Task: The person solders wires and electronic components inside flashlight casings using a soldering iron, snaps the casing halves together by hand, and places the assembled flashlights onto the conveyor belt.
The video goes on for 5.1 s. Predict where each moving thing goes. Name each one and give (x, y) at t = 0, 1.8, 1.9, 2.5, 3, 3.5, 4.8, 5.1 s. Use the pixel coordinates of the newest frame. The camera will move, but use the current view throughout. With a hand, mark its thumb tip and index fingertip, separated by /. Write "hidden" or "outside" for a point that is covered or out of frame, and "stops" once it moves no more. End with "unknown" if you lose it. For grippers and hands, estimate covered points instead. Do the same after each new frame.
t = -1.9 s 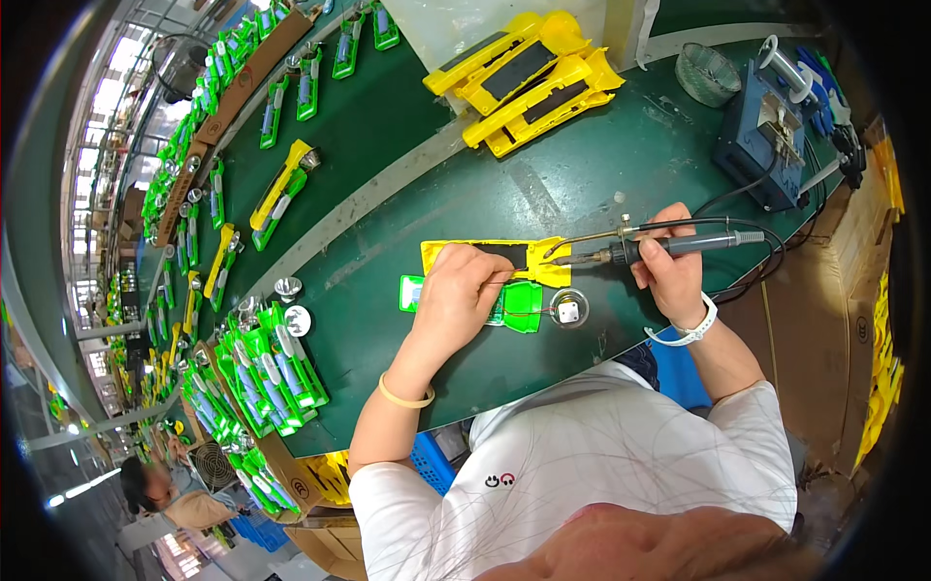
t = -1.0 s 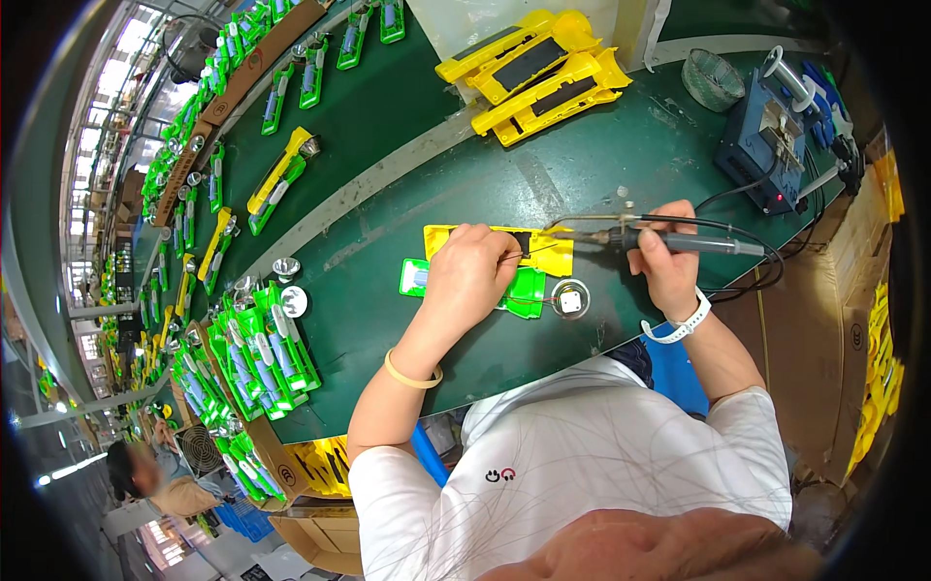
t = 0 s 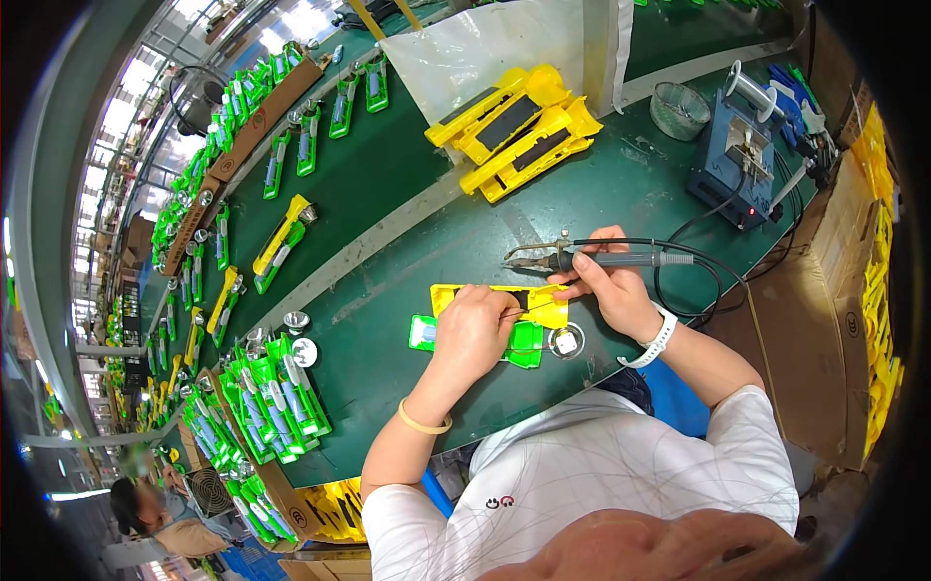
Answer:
soldering iron: (599, 260) (553, 306) (552, 304) (613, 267) (619, 261) (628, 264) (717, 268) (707, 263)
yellow casing half: (505, 304) (492, 300) (491, 301) (505, 306) (503, 310) (371, 186) (345, 188) (345, 188)
green casing half with battery and reflector: (509, 340) (509, 340) (509, 340) (509, 340) (509, 340) (372, 206) (337, 213) (337, 213)
left hand: (515, 314)/(511, 311) (447, 312)/(452, 306) (447, 312)/(452, 307) (445, 312)/(451, 307) (461, 303)/(465, 286) (363, 237)/(341, 216) (531, 245)/(523, 203) (456, 175)/(459, 159)
right hand: (580, 260)/(587, 243) (527, 313)/(540, 296) (525, 314)/(538, 296) (600, 261)/(611, 252) (614, 256)/(624, 247) (630, 259)/(635, 252) (722, 266)/(722, 255) (706, 254)/(710, 246)

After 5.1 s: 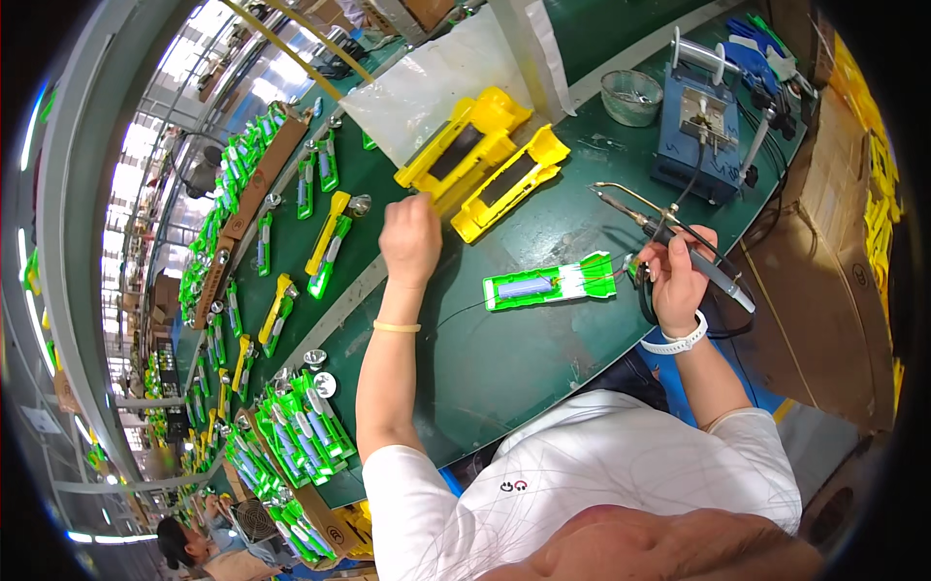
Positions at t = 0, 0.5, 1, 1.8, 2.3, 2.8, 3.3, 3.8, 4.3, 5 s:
soldering iron: (681, 250) (690, 252) (687, 254) (579, 318) (578, 319) (582, 311) (588, 317) (580, 321) (563, 272) (582, 257)
yellow casing half: (473, 167) (556, 250) (496, 280) (459, 303) (459, 303) (459, 303) (459, 303) (459, 303) (459, 303) (469, 309)
green casing half with battery and reflector: (550, 283) (550, 283) (497, 320) (470, 337) (470, 337) (470, 337) (470, 337) (470, 337) (486, 331) (490, 346)
left hand: (429, 209)/(427, 195) (458, 255)/(470, 234) (474, 352)/(472, 312) (474, 353)/(467, 345) (472, 352)/(467, 347) (444, 372)/(428, 365) (472, 361)/(476, 346) (470, 363)/(479, 351) (486, 350)/(478, 333) (482, 318)/(478, 310)
right hand: (677, 241)/(682, 231) (688, 245)/(691, 235) (694, 253)/(695, 241) (560, 321)/(577, 304) (559, 321)/(575, 304) (565, 311)/(584, 295) (569, 318)/(587, 303) (558, 329)/(570, 311) (574, 258)/(564, 258) (570, 253)/(580, 244)

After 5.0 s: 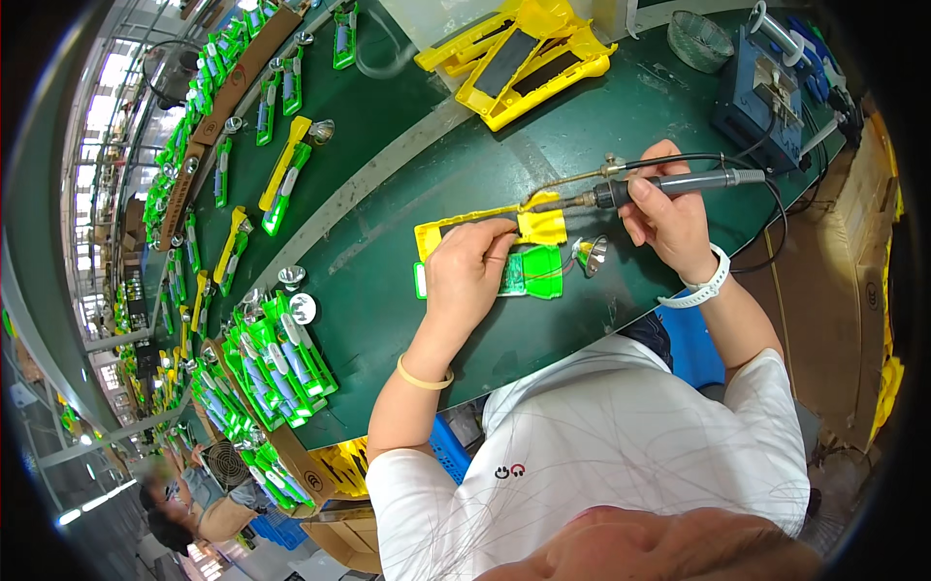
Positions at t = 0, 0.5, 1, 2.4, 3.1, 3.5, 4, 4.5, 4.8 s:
soldering iron: (647, 187) (632, 211) (642, 193) (565, 207) (543, 223) (573, 199) (588, 12) (656, 13) (602, 39)
yellow casing half: (492, 227) (496, 237) (499, 235) (482, 237) (472, 241) (490, 239) (500, 238) stops
green casing half with battery and reflector: (506, 273) (486, 284) stops
yellow casing half: (505, 62) (505, 62) (505, 62) (505, 62) (505, 62) (505, 62) (505, 62) (505, 62) (493, 86)
left hand: (507, 239)/(503, 229) (509, 248)/(509, 242) (507, 244)/(504, 239) (437, 257)/(436, 248) (440, 262)/(445, 251) (437, 256)/(445, 249) (438, 260)/(444, 252) (436, 254)/(442, 247) (438, 247)/(440, 237)
right hand: (637, 180)/(644, 172) (605, 217)/(621, 199) (618, 194)/(628, 181) (526, 221)/(544, 199) (512, 237)/(531, 222) (543, 201)/(563, 186) (571, 1)/outside (635, 4)/outside (582, 28)/(572, 20)

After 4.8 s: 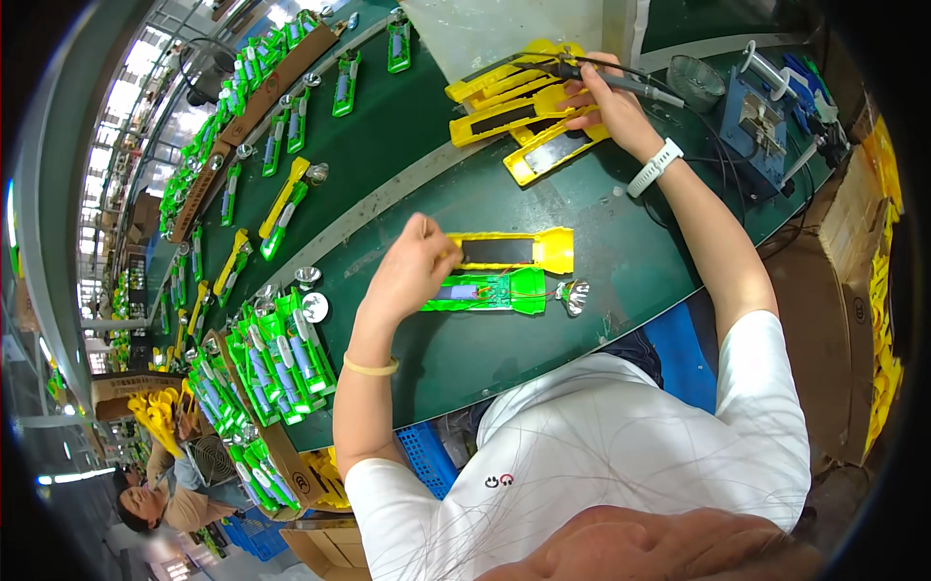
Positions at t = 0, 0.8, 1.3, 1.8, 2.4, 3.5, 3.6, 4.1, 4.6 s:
soldering iron: (604, 78) (621, 215) (617, 214) (617, 216) (665, 220) (599, 281) (602, 278) stops
yellow casing half: (506, 251) (370, 150) (338, 144) stops
green casing half with battery and reflector: (484, 292) (375, 175) (336, 174) stops
yellow casing half: (509, 115) (513, 212) (509, 218) (513, 229) (503, 248) (481, 252) stops
green casing half with battery and reflector: hidden (284, 124) (288, 120) (398, 200) (510, 289) (485, 286) stops
left hand: (450, 256)/(452, 248) (368, 204)/(338, 185) (294, 139)/(267, 142) (377, 254)/(370, 218) (471, 324)/(462, 272) (480, 307)/(475, 300) (480, 304)/(476, 298) (480, 303)/(477, 293) (469, 333)/(463, 321)
right hand: (587, 68)/(580, 61) (620, 215)/(608, 197) (633, 222)/(620, 214) (618, 218)/(604, 205) (668, 215)/(663, 198) (565, 290)/(582, 272) (563, 289)/(580, 271) (580, 276)/(593, 258) (585, 274)/(599, 258)

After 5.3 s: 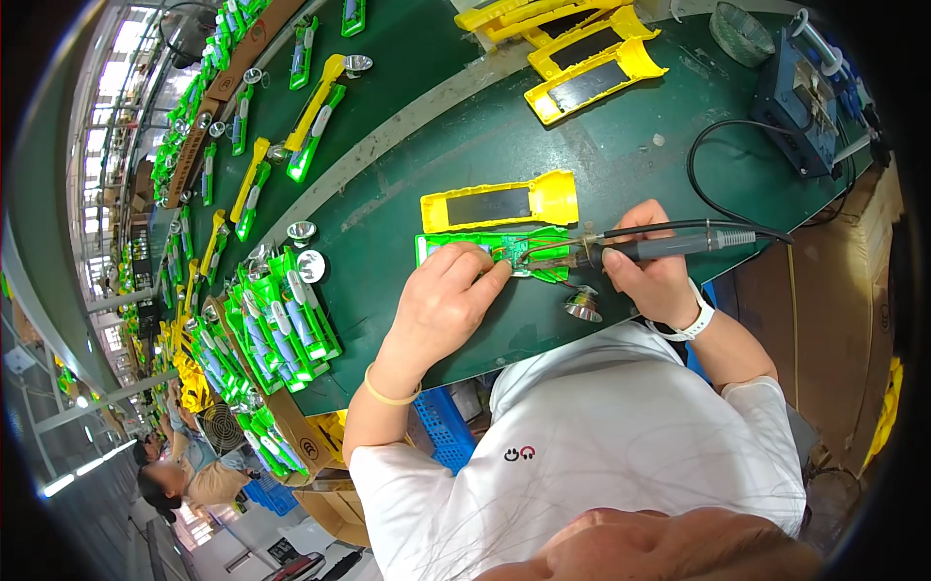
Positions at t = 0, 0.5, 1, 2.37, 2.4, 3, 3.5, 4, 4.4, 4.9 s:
soldering iron: (640, 250) (686, 229) (714, 211) (672, 176) (672, 177) (638, 194) (661, 183) (611, 158) (630, 190) (629, 203)
yellow casing half: (499, 203) (499, 203) (499, 203) (489, 202) (490, 206) (490, 211) (489, 212) (492, 209) (507, 228) (508, 226)
green casing half with battery and reflector: (502, 254) (502, 254) (502, 254) (499, 244) (499, 248) (487, 270) stops
left hand: (489, 286)/(502, 267) (494, 282)/(503, 267) (513, 224)/(507, 215) (504, 221)/(505, 213) (505, 224)/(505, 216) (502, 229)/(506, 219) (500, 225)/(503, 217) (504, 224)/(505, 217) (513, 249)/(513, 237) (456, 245)/(456, 237)
right hand: (604, 261)/(620, 238) (685, 222)/(689, 204) (722, 206)/(719, 191) (669, 169)/(672, 157) (668, 170)/(672, 159) (604, 202)/(620, 185) (628, 187)/(644, 171) (578, 159)/(583, 135) (603, 191)/(609, 170) (590, 202)/(608, 180)

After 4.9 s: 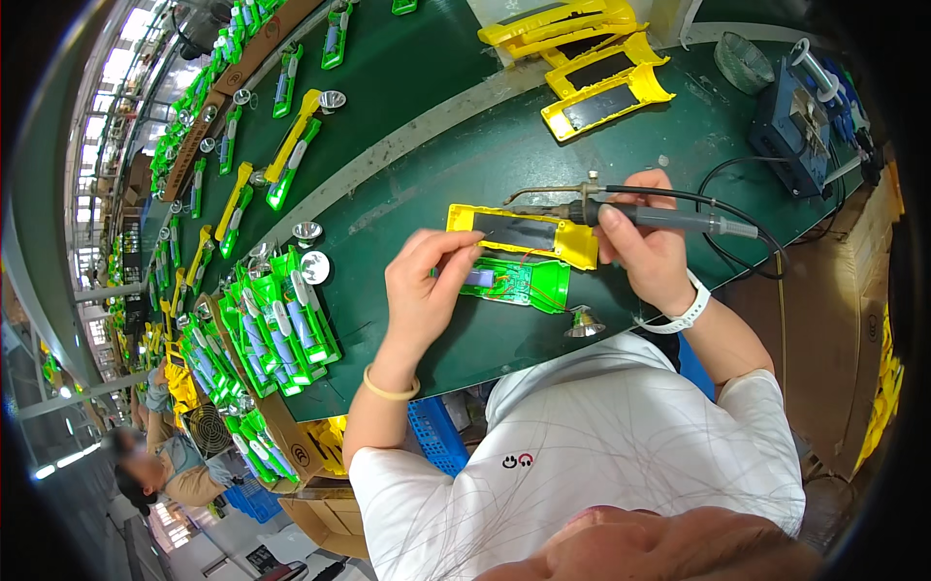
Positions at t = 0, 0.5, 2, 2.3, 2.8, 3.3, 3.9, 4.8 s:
soldering iron: (640, 216) (586, 232) (645, 140) (643, 148) (666, 99) (651, 104) (652, 125) (720, 146)
yellow casing half: (522, 235) (511, 230) (522, 234) (522, 234) (522, 234) (488, 215) (358, 79) (358, 79)
green casing half with battery and reflector: (506, 280) (506, 280) (506, 280) (506, 280) (506, 280) (482, 245) (353, 111) (353, 111)
yellow casing half: (605, 103) (605, 103) (604, 102) (559, 136) (557, 140) (561, 138) (557, 158) (514, 193)
green casing half with battery and reflector: hidden hidden (312, 50) (312, 50) (312, 50) (312, 50) (304, 64) (517, 246)
left hand: (471, 251)/(471, 243) (456, 246)/(461, 236) (456, 238)/(460, 233) (454, 237)/(459, 233) (460, 216)/(459, 202) (448, 251)/(423, 217) (310, 68)/(279, 68) (427, 287)/(416, 235)
right hand: (605, 214)/(621, 195) (555, 238)/(573, 220) (604, 141)/(624, 132) (622, 142)/(636, 134) (671, 84)/(656, 81) (661, 89)/(635, 91) (671, 113)/(649, 114) (730, 136)/(708, 131)

